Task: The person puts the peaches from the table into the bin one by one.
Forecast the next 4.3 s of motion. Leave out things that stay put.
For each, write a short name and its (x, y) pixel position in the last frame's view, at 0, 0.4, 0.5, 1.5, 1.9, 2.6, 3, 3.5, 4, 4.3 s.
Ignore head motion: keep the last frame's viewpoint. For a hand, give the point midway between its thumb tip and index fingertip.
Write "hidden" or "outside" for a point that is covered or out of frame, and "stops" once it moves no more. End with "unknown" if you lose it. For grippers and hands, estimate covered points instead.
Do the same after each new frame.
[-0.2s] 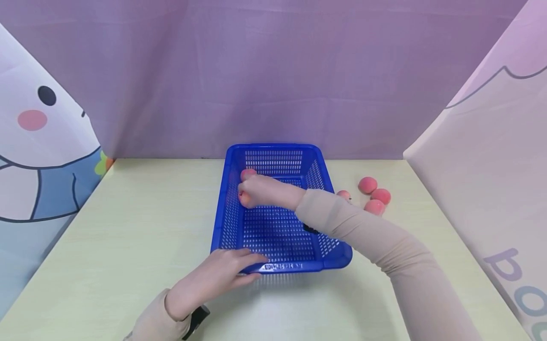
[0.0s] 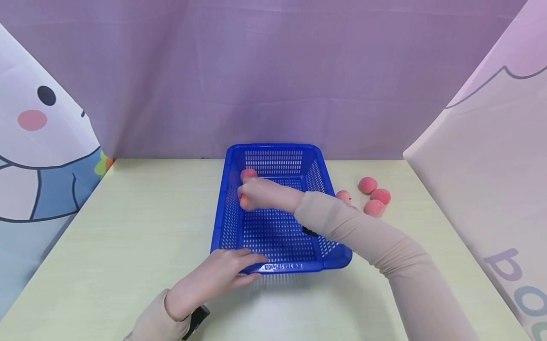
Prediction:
pink peach: (247, 202) (247, 206) (246, 208) (245, 216) stops
right hand: (239, 200) (240, 206) (240, 207) (239, 217) (240, 218) (238, 220) (238, 220) (241, 216) (242, 211) (251, 205)

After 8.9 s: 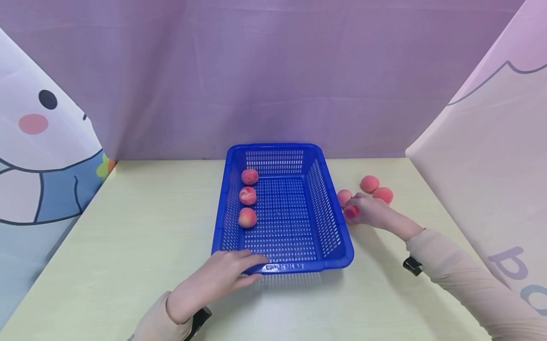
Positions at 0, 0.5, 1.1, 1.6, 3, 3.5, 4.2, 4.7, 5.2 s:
pink peach: (352, 214) (352, 214) (351, 215) (353, 214) (357, 196) (355, 185) (343, 174) (324, 170) (307, 173)
right hand: (347, 216) (348, 216) (348, 215) (349, 216) (354, 200) (352, 187) (339, 177) (319, 174) (303, 176)

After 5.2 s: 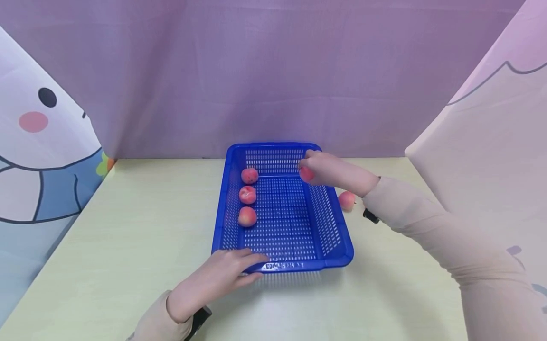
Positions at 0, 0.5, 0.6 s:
pink peach: (307, 172) (290, 177) hidden
right hand: (303, 175) (285, 179) unknown

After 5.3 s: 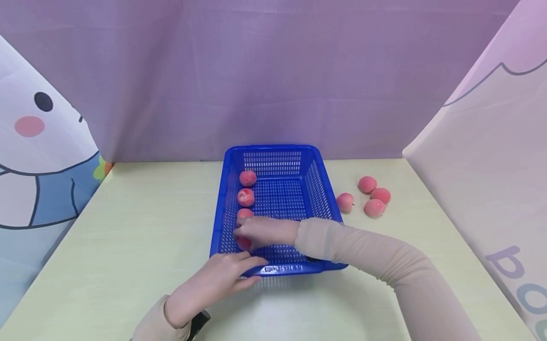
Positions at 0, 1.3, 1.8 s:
right hand: (239, 249) (243, 228) unknown

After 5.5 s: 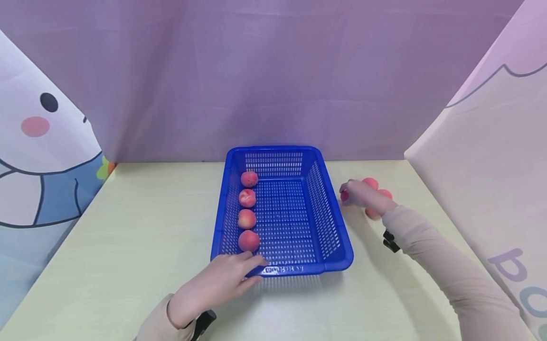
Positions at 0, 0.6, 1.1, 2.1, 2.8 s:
pink peach: (347, 195) (349, 184) (348, 176) (336, 161) (322, 152)
right hand: (340, 199) (343, 190) (341, 181) (332, 166) (318, 157)

